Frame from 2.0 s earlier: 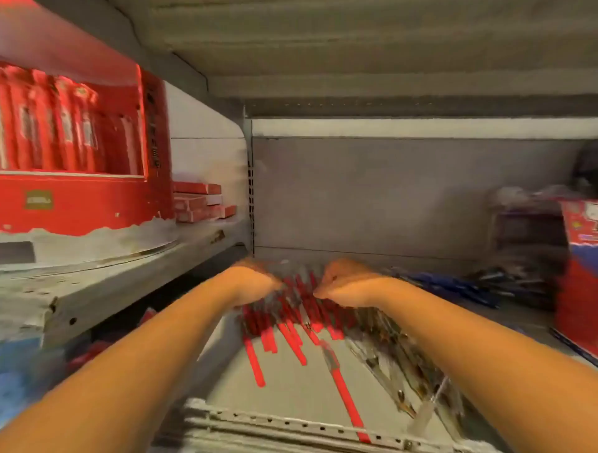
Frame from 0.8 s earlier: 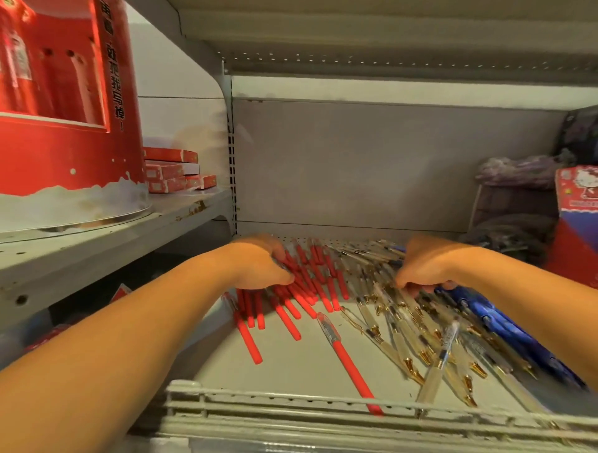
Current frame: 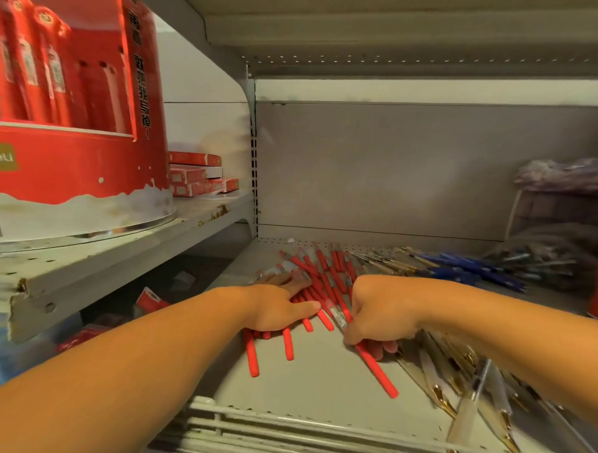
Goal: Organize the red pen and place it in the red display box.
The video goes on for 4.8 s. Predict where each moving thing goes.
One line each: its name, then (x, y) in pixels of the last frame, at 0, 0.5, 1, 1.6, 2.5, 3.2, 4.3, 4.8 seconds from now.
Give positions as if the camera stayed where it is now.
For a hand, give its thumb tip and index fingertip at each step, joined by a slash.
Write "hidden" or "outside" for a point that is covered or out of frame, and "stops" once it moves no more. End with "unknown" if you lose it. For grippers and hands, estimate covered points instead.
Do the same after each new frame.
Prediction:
bunch of red pens: (308, 299) (304, 300) (307, 299) (311, 294) (324, 294) (329, 295) (319, 307) (306, 305)
red pen with clear cap: (363, 350) (337, 320) hidden hidden hidden hidden hidden hidden
left hand: (319, 302)/(311, 278) (311, 343)/(316, 291) (304, 326)/(313, 287) (300, 376)/(320, 290) (344, 294)/(324, 269) (355, 309)/(338, 269) (329, 285)/(323, 273) (322, 271)/(310, 256)
right hand: (344, 341)/(364, 355) (314, 310)/(313, 297) (316, 337)/(288, 286) (301, 271)/(291, 259) (339, 256)/(339, 264) (327, 267)/(338, 265) (344, 259)/(341, 265) (351, 284)/(353, 288)

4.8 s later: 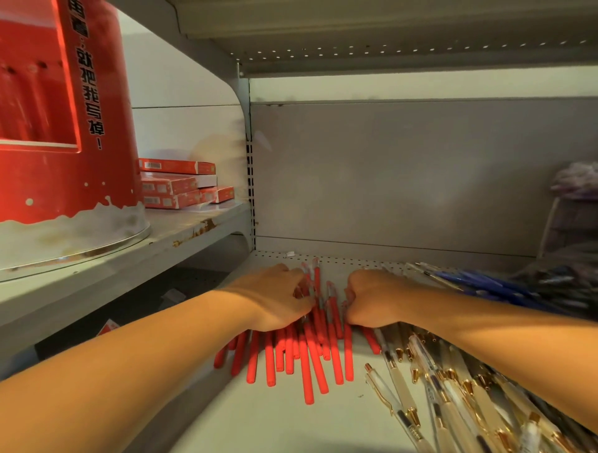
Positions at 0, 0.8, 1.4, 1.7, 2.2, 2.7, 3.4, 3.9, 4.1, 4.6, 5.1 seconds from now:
pair of red pens: hidden hidden hidden (314, 272) (343, 253) (347, 262) (342, 309) (312, 324) hidden hidden hidden
few red pens: hidden hidden hidden hidden (308, 295) (314, 292) (285, 307) (284, 335) hidden hidden hidden
left hand: (317, 297)/(306, 278) (288, 266)/(286, 276) (299, 276)/(291, 276) (313, 280)/(294, 280) (332, 283)/(308, 278) (324, 269)/(317, 273) (294, 279)/(290, 281) (302, 294)/(281, 291) (317, 333)/(284, 304) (326, 410)/(312, 301) (308, 378)/(316, 307)
right hand: (352, 312)/(355, 317) (316, 265)/(326, 272) (309, 277)/(317, 282) (311, 273)/(317, 269) (341, 246)/(340, 253) (342, 252)/(341, 261) (330, 301)/(333, 301) (311, 306)/(322, 308) (319, 337)/(312, 302) (340, 348)/(298, 325) (339, 341)/(299, 313)

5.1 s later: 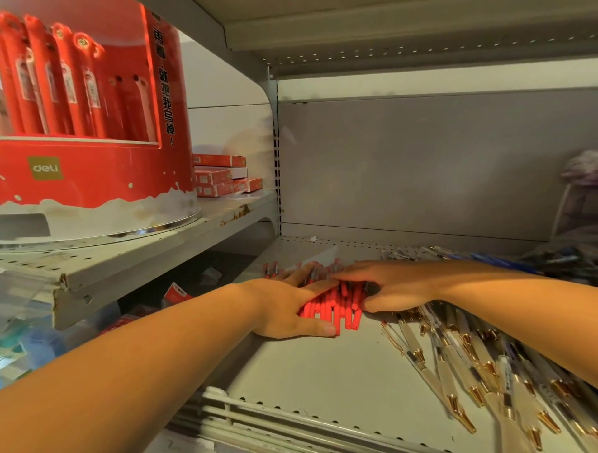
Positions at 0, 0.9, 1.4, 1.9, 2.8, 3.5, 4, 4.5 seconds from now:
bunch of red pens: (327, 301) (319, 293) (320, 293) (324, 294) (323, 290) (312, 291) stops
left hand: (334, 330)/(339, 277) (334, 337)/(332, 274) (334, 333)/(334, 275) (340, 330)/(339, 279) (332, 310)/(331, 267) (315, 285)/(303, 256) (321, 289)/(308, 257) (399, 315)/(388, 275)
right hand: (359, 304)/(325, 282) (350, 304)/(332, 251) (343, 301)/(329, 264) (321, 243)/(311, 265) (322, 251)/(320, 255) (333, 299)/(326, 273) (334, 305)/(326, 272) (411, 290)/(401, 281)

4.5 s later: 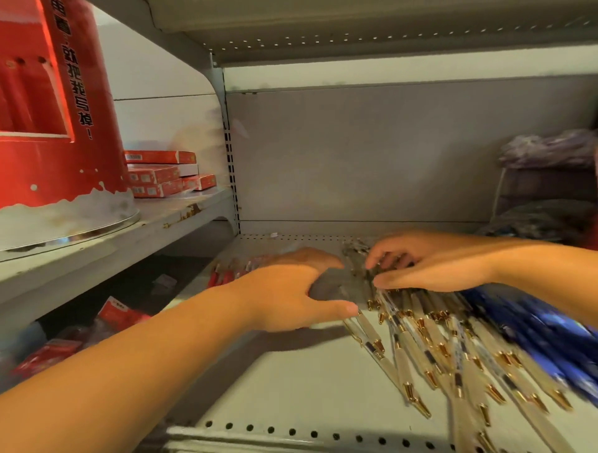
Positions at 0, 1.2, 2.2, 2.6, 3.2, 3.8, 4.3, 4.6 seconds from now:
clear gold-tipped pen: (459, 388) (469, 411) (433, 336) hidden hidden hidden hidden hidden
bunch of clear gold-tipped pens: (425, 322) (434, 343) (446, 346) (437, 340) (423, 331) (417, 341) (413, 324) (409, 321)
left hand: (357, 307)/(347, 267) (427, 425)/(414, 301) (438, 431)/(411, 291) (446, 426)/(409, 301) (430, 386)/(410, 309) (382, 354)/(386, 303) (382, 332)/(365, 309) (373, 369)/(365, 307)
right hand: (369, 281)/(359, 272) (457, 367)/(440, 367) (414, 310)/(398, 311) (419, 321)/(387, 302) (482, 448)/(390, 337) (364, 340)/(364, 309) (393, 348)/(358, 308) (371, 327)/(351, 302)

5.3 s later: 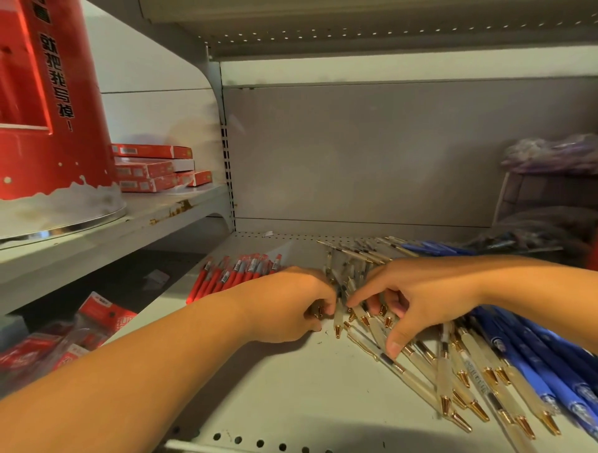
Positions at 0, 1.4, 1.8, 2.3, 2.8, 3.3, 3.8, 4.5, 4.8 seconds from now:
bunch of clear gold-tipped pens: (383, 318) (347, 298) (341, 298) (358, 305) (340, 305) (333, 305) (344, 301) (351, 300) (346, 298)
clear gold-tipped pen: (445, 369) (375, 330) (384, 374) (393, 320) (355, 319) hidden hidden hidden hidden
pair of clear gold-tipped pens: hidden (436, 370) (436, 370) (436, 370) (436, 370) (436, 370) (436, 370) (422, 327) (438, 292)
left hand: (325, 323)/(334, 317) (314, 256)/(328, 257) (331, 262)/(337, 239) (359, 295)/(373, 294) (339, 292)/(338, 293) (327, 288)/(333, 288) (354, 280)/(354, 272) (355, 305)/(358, 287) (357, 302)/(356, 284)
right hand: (380, 348)/(335, 301) (365, 319)/(349, 325) (377, 361)/(354, 348) (394, 328)/(386, 327) (375, 323)/(341, 311) (332, 377)/(329, 320) (356, 304)/(360, 288) (399, 339)/(384, 316) (392, 297)/(394, 294)

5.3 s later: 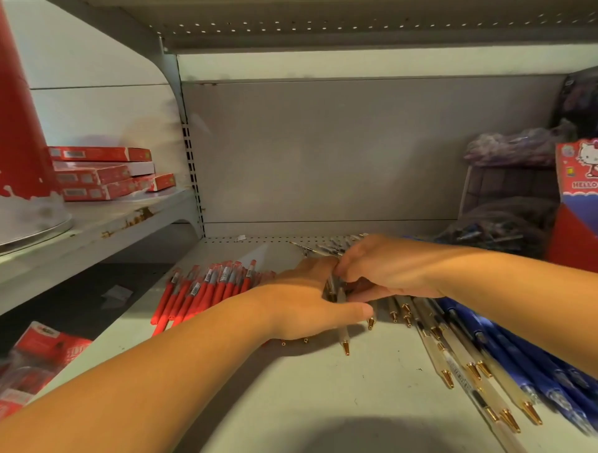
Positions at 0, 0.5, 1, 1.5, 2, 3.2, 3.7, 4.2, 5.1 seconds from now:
bunch of clear gold-tipped pens: (332, 304) (364, 299) (365, 300) (365, 299) (363, 299) (358, 306) (355, 304) (353, 303) (346, 306)
handful of clear gold-tipped pens: (467, 360) (473, 368) (473, 373) (460, 368) (490, 335) (353, 268) (350, 277) (348, 293) hidden
left hand: (369, 306)/(353, 265) (385, 360)/(369, 292) (378, 353)/(365, 291) (372, 348)/(359, 293) (368, 345)/(360, 291) (393, 323)/(351, 219) (379, 324)/(357, 218) (357, 329)/(347, 249) (351, 308)/(342, 274)
right hand: (343, 279)/(333, 276) (428, 361)/(444, 322) (418, 363)/(418, 311) (417, 366)/(412, 324) (440, 311)/(434, 300) (330, 239)/(330, 249) (329, 248)/(318, 251) (328, 269)/(315, 267) (352, 327)/(338, 303)

